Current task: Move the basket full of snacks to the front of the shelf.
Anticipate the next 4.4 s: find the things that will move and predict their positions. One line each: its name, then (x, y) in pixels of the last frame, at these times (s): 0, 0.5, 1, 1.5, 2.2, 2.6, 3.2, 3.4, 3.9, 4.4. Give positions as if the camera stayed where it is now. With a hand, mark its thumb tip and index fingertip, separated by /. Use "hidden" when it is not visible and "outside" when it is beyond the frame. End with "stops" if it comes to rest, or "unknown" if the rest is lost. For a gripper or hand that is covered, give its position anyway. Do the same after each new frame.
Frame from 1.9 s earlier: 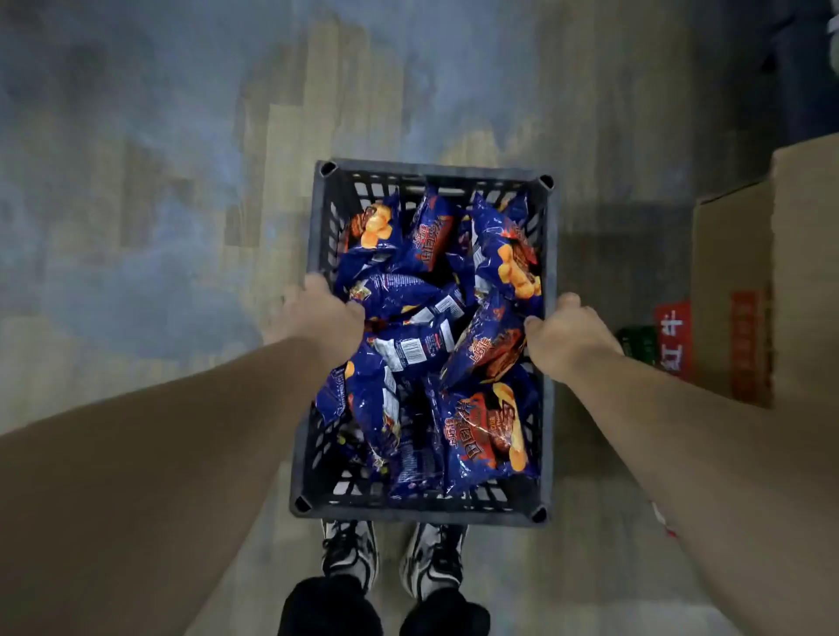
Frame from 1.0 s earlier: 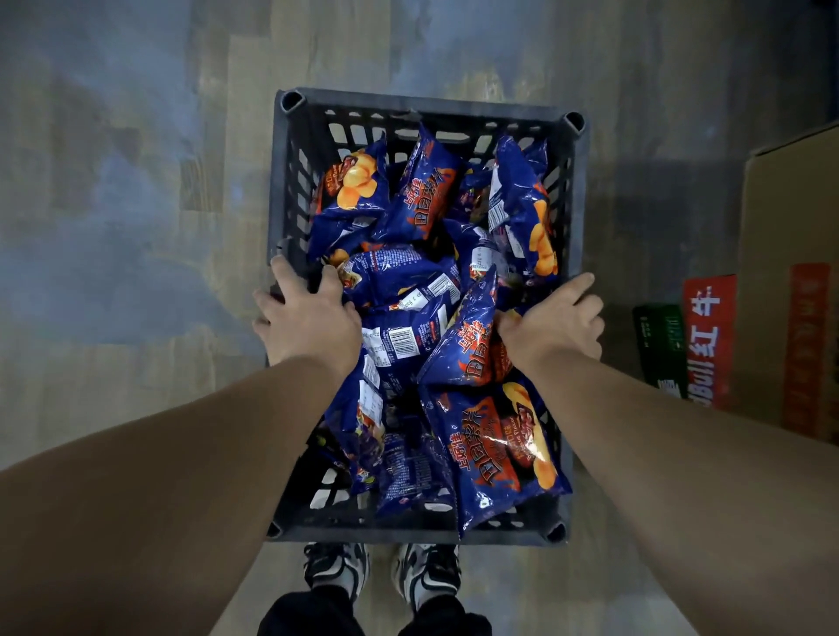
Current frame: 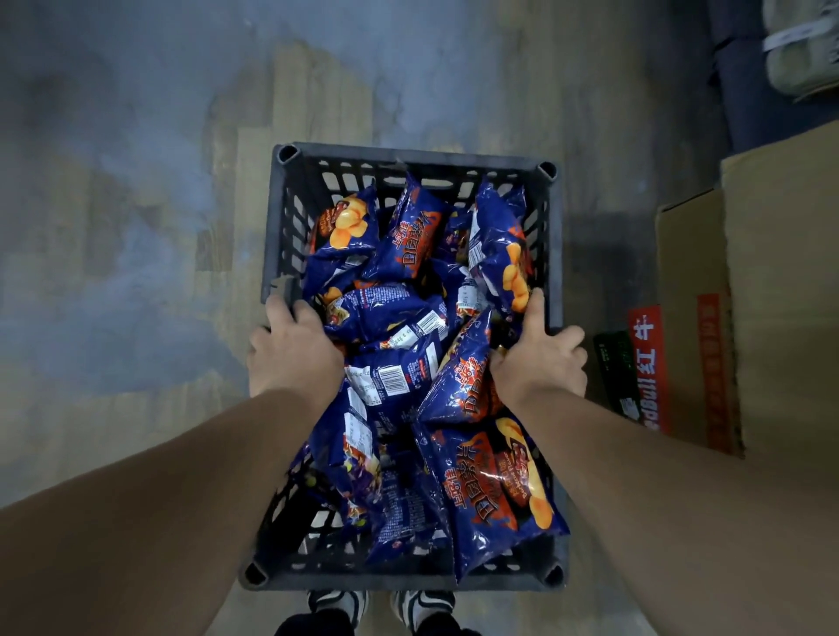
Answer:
black plastic basket: (410, 367) (435, 372) (597, 178) outside outside outside outside outside outside outside
left hand: (322, 340)/(300, 309) (287, 307)/(237, 257) outside outside outside outside outside outside outside outside
right hand: (491, 342)/(543, 287) (576, 307)/(644, 244) outside outside outside outside outside outside outside outside

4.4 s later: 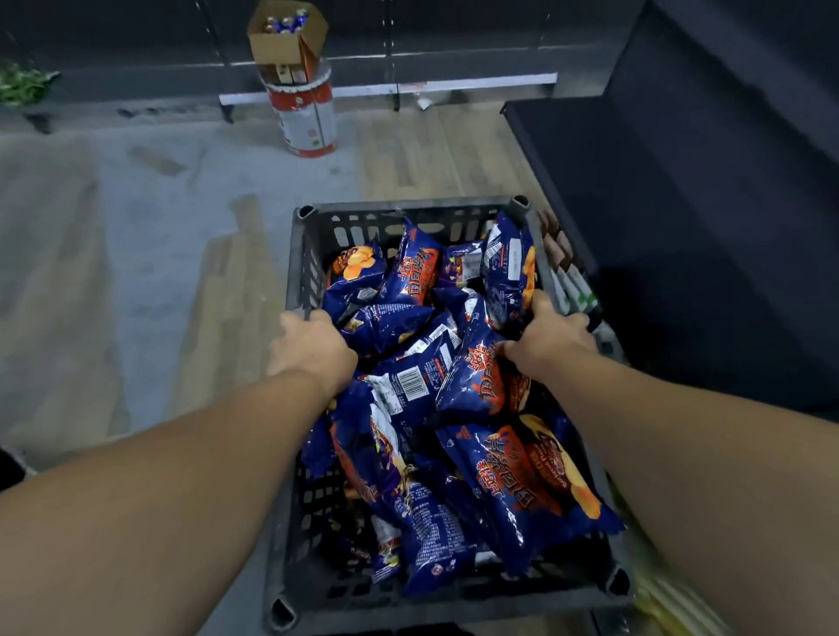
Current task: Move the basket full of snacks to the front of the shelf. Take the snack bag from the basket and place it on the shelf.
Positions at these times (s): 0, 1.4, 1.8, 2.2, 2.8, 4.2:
black plastic basket: (430, 400) (451, 275) (452, 283) stops
left hand: (341, 347)/(319, 327) (395, 219)/(378, 212) (406, 236)/(383, 228) (407, 236)/(385, 227) (414, 231)/(392, 214) (469, 148)/(461, 152)
right hand: (497, 339)/(535, 294) (496, 212)/(517, 183) (501, 224)/(520, 197) (500, 223)/(520, 197) (507, 219)/(524, 195) (491, 156)/(502, 160)

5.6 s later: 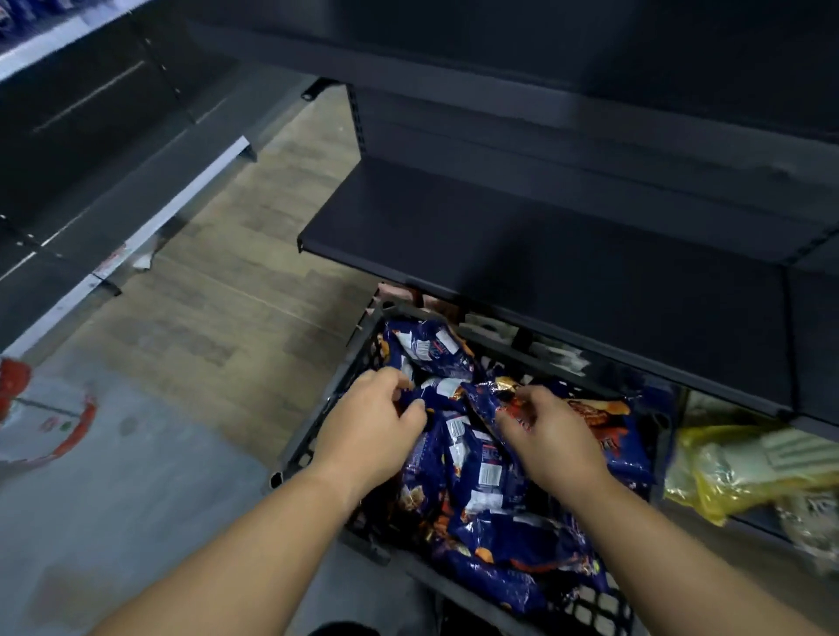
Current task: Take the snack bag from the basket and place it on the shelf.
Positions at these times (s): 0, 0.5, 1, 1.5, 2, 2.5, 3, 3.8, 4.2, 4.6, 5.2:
blue chip bag: (430, 348) (430, 348) (447, 357) (425, 366) (431, 390) (432, 396) (431, 390) (416, 388) (413, 383) (417, 379) (427, 398)
blue chip bag: (505, 407) (515, 412) (513, 421) (511, 414) (515, 424) (511, 428) (494, 434) (476, 458) (500, 447) (511, 453) (510, 471)
left hand: (420, 392)/(409, 376) (427, 336)/(425, 314) (446, 358)/(450, 308) (448, 401)/(437, 380) (451, 442)/(454, 401) (440, 404)/(397, 370) (438, 408)/(410, 356) (429, 394)/(417, 330) (426, 389)/(422, 337) (422, 379)/(431, 328) (434, 411)/(453, 360)
right hand: (498, 406)/(518, 383) (493, 393)/(521, 381) (499, 417)/(535, 392) (496, 423)/(514, 402) (491, 435)/(518, 415) (496, 439)/(521, 422) (492, 389)/(509, 425) (463, 433)/(449, 369) (479, 416)/(505, 381) (495, 416)/(517, 388) (488, 439)/(509, 393)

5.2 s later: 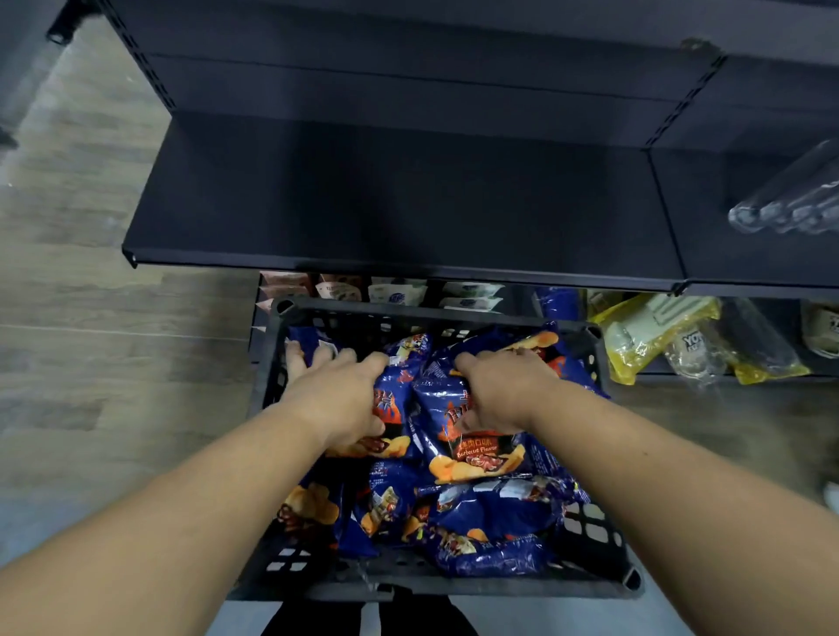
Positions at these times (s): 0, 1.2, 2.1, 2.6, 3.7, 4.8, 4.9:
blue chip bag: (374, 404) (161, 184) hidden outside outside outside outside
blue chip bag: (472, 426) (406, 240) outside outside outside outside outside
left hand: (386, 416)/(386, 348) (148, 149)/(174, 62) unknown
right hand: (454, 422)/(457, 363) (328, 199)/(368, 129) unknown

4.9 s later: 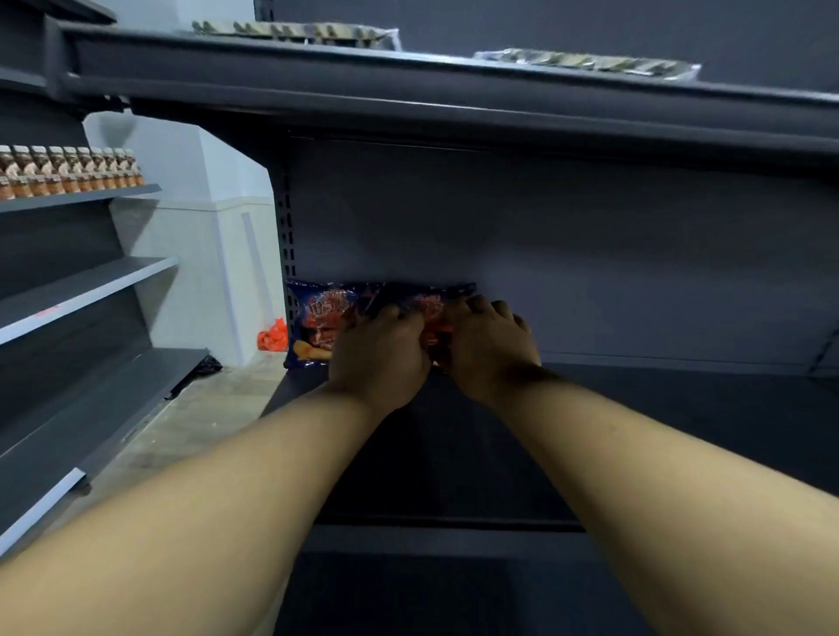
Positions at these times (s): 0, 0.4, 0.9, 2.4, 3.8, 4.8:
left hand: (426, 334)/(418, 319) (630, 473)/(590, 451) outside outside outside outside
right hand: (431, 340)/(446, 301) (616, 476)/(625, 412) outside outside outside outside

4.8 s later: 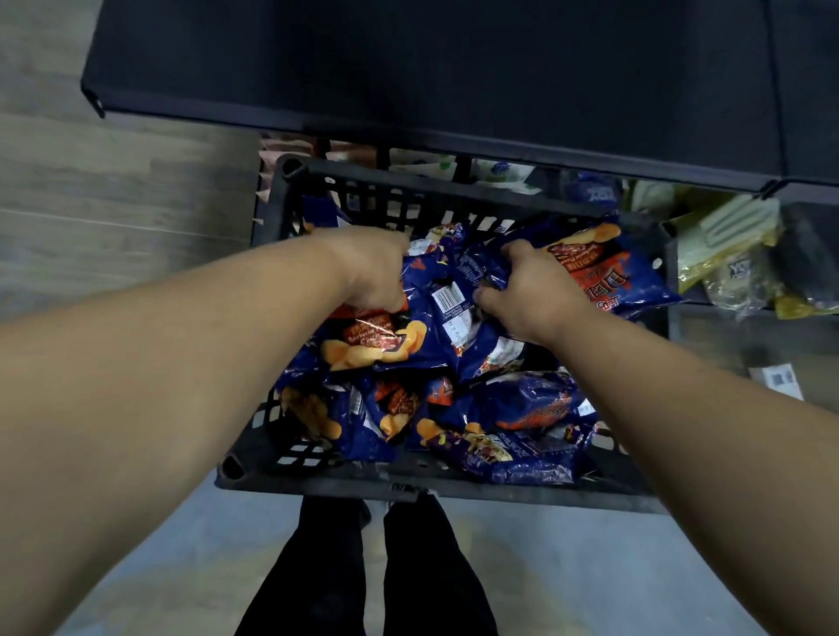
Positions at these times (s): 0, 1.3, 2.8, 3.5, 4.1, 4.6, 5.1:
blue chip bag: (374, 321) (349, 296) (350, 293) (347, 304) (346, 305) (348, 294) outside
blue chip bag: (469, 315) (466, 302) (488, 317) (498, 335) (472, 330) (489, 299) outside
left hand: (405, 302)/(402, 252) (382, 282)/(373, 231) (382, 277)/(370, 229) (383, 288)/(373, 241) (383, 290)/(373, 247) (385, 278)/(378, 230) (337, 14)/outside
right hand: (478, 283)/(504, 243) (483, 277)/(481, 217) (451, 315)/(482, 231) (480, 336)/(450, 294) (448, 333)/(454, 247) (455, 296)/(465, 237) (500, 58)/outside

